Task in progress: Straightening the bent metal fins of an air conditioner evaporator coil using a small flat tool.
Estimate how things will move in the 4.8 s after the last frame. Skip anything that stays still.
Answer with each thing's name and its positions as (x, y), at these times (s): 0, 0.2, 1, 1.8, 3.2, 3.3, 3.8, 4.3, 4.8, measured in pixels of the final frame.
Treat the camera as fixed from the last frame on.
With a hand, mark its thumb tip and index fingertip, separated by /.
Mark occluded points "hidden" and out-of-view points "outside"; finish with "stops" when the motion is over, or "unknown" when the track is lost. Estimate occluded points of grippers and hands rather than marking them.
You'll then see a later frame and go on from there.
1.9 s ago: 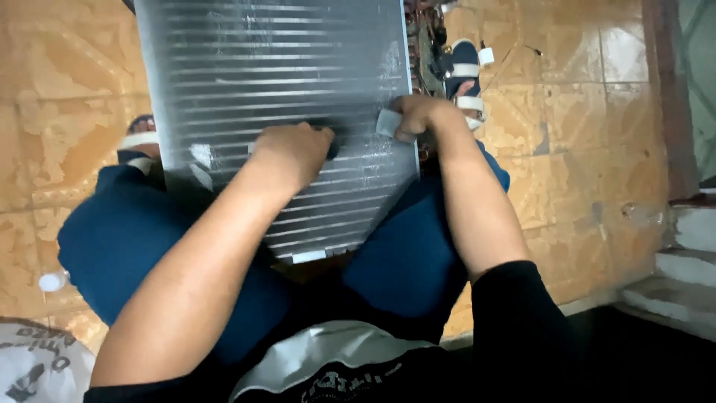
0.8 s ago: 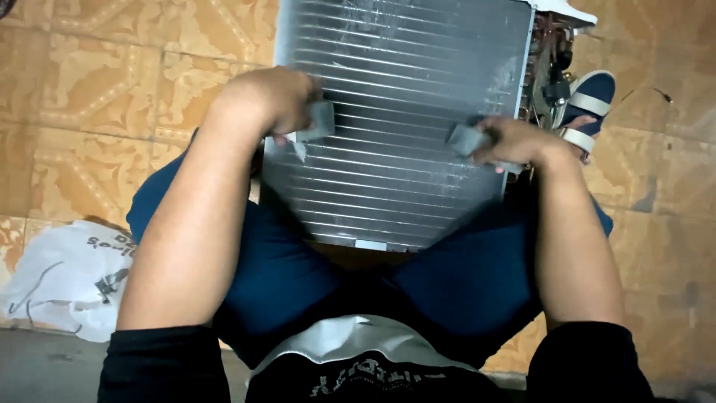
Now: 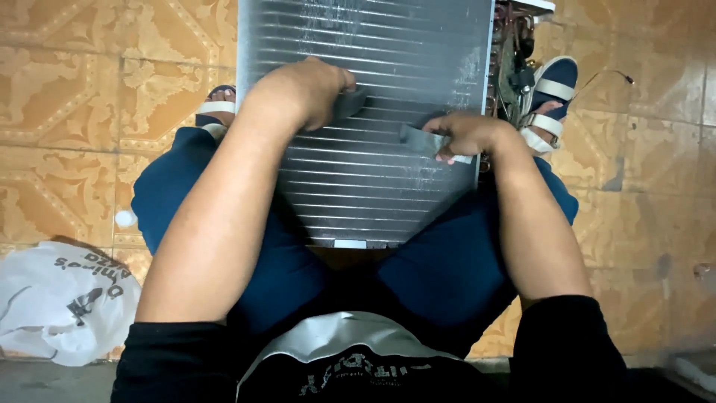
dark gray flat metal strip: (342, 105) (344, 104) (336, 102) (264, 136) (249, 180) (249, 179) (250, 180) (254, 184) (255, 184)
silver flat metal strip: (432, 144) (430, 150) (425, 142) (314, 141) (301, 160) stops
left hand: (299, 116)/(349, 94) (298, 112)/(349, 94) (295, 112)/(331, 96) (242, 139)/(250, 136) (255, 175)/(259, 134) (254, 175)/(260, 138) (254, 177)/(262, 139) (259, 182)/(262, 151) (261, 183)/(259, 166)
right hand: (448, 162)/(426, 141) (441, 165)/(420, 144) (440, 155)/(434, 143) (321, 163)/(324, 130) (304, 178)/(319, 150) stops

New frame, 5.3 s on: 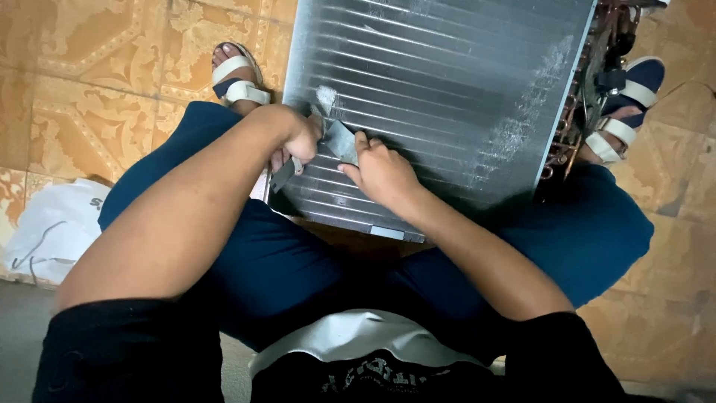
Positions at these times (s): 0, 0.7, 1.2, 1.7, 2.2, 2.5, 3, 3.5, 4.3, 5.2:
silver flat metal strip: (343, 142) (343, 140) (341, 137) (339, 140) (338, 141) (337, 141) (338, 142) (337, 142) (338, 144) (356, 151)
left hand: (304, 163)/(298, 151) (301, 161)/(302, 134) (300, 159)/(303, 130) (301, 158)/(303, 139) (299, 158)/(302, 136) (301, 161)/(304, 136) (301, 160)/(304, 136) (298, 162)/(303, 136) (302, 160)/(303, 137) (302, 159)/(299, 158)
right hand: (347, 166)/(364, 138) (345, 163)/(367, 138) (342, 156)/(365, 134) (341, 159)/(364, 138) (339, 159)/(363, 143) (338, 161)/(362, 150) (340, 161)/(363, 147) (338, 161)/(362, 145) (339, 165)/(362, 150) (346, 140)/(347, 128)

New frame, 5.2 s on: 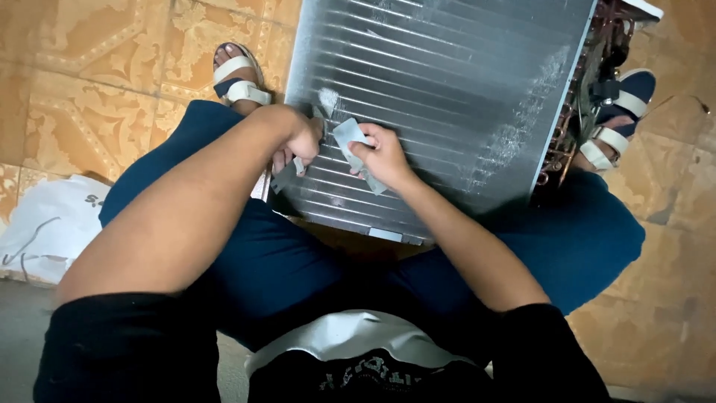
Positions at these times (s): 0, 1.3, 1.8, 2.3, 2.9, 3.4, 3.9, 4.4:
silver flat metal strip: (358, 154) (349, 154) (350, 156) (347, 161) (342, 156) (352, 152) (349, 158) (348, 157)
left hand: (305, 161)/(301, 160) (302, 163)/(303, 144) (301, 162)/(304, 138) (304, 163)/(304, 138) (304, 168)/(303, 144) (301, 164)/(300, 154) (298, 154)/(297, 134) (299, 155)/(301, 126)
right hand: (349, 144)/(350, 132) (343, 143)/(340, 129) (343, 147)/(337, 141) (339, 152)/(333, 151) (338, 145)/(336, 127) (345, 141)/(342, 131) (340, 151)/(335, 143) (341, 151)/(336, 143)

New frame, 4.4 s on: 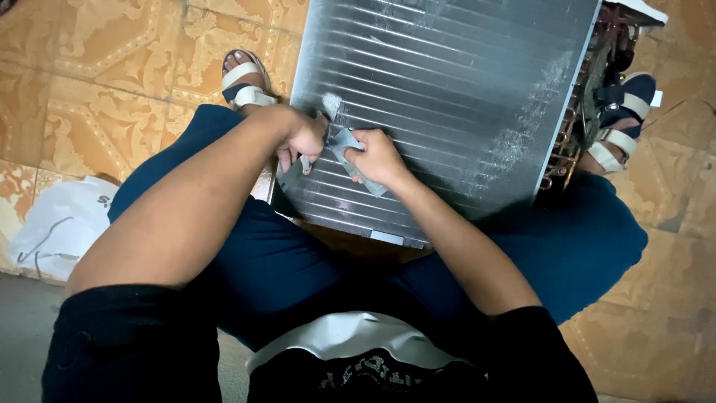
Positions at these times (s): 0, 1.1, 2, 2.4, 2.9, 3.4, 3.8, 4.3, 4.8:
dark gray flat metal strip: (303, 162) (310, 162) (289, 164) (293, 168) (307, 170) (290, 171) (300, 173) (307, 177) (308, 177)
silver flat metal strip: (354, 160) (358, 157) (361, 151) (363, 159) (367, 170) (355, 175) stops
left hand: (306, 158)/(308, 130) (313, 163)/(305, 150) (294, 162)/(299, 145) (300, 170)/(313, 139) (317, 157)/(322, 139) (303, 166)/(304, 142) (313, 175)/(308, 184) (313, 183)/(311, 157) (311, 186)/(316, 138)
right hand: (347, 154)/(342, 146) (348, 152)/(349, 140) (359, 154)/(353, 148) (359, 161)/(362, 139) (358, 160)/(364, 158) (342, 163)/(347, 159) (347, 158)/(351, 155) stops

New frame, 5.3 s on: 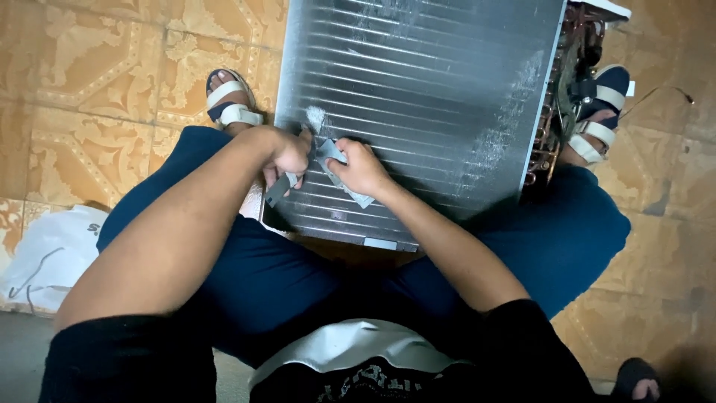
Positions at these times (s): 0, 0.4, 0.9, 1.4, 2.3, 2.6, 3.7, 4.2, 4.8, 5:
left hand: (296, 180)/(294, 149) (298, 182)/(299, 165) (303, 188)/(304, 174) (303, 187)/(301, 185) (298, 184)/(298, 147) (298, 185)/(298, 169) (302, 173)/(297, 158) (294, 165)/(291, 148) (301, 165)/(298, 147) (295, 172)/(295, 139)
right hand: (328, 163)/(334, 158) (329, 164)/(334, 159) (328, 161)/(333, 157) (334, 155)/(337, 151) (328, 159)/(331, 153) (333, 149)/(337, 143) (335, 151)/(342, 150) (335, 150)/(342, 149) (331, 156)/(334, 153) (331, 158)/(335, 152)

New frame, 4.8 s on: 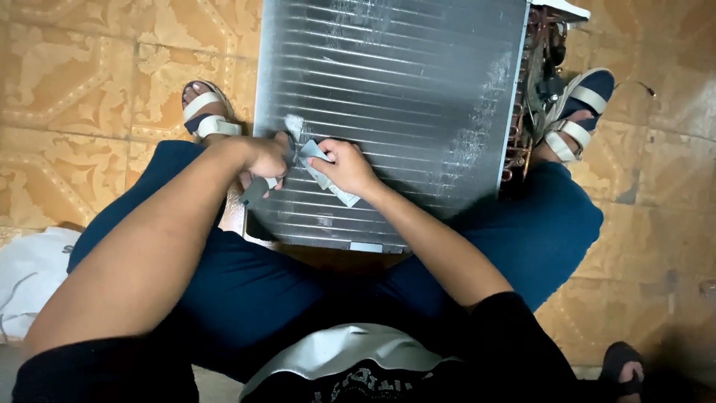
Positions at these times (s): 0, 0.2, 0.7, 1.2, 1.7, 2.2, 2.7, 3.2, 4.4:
left hand: (279, 174)/(275, 156) (273, 181)/(272, 148) (279, 186)/(276, 167) (277, 181)/(276, 191) (275, 190)/(273, 155) (284, 191)/(277, 177) (279, 189)/(278, 168) (267, 165)/(283, 147) (271, 194)/(261, 190)

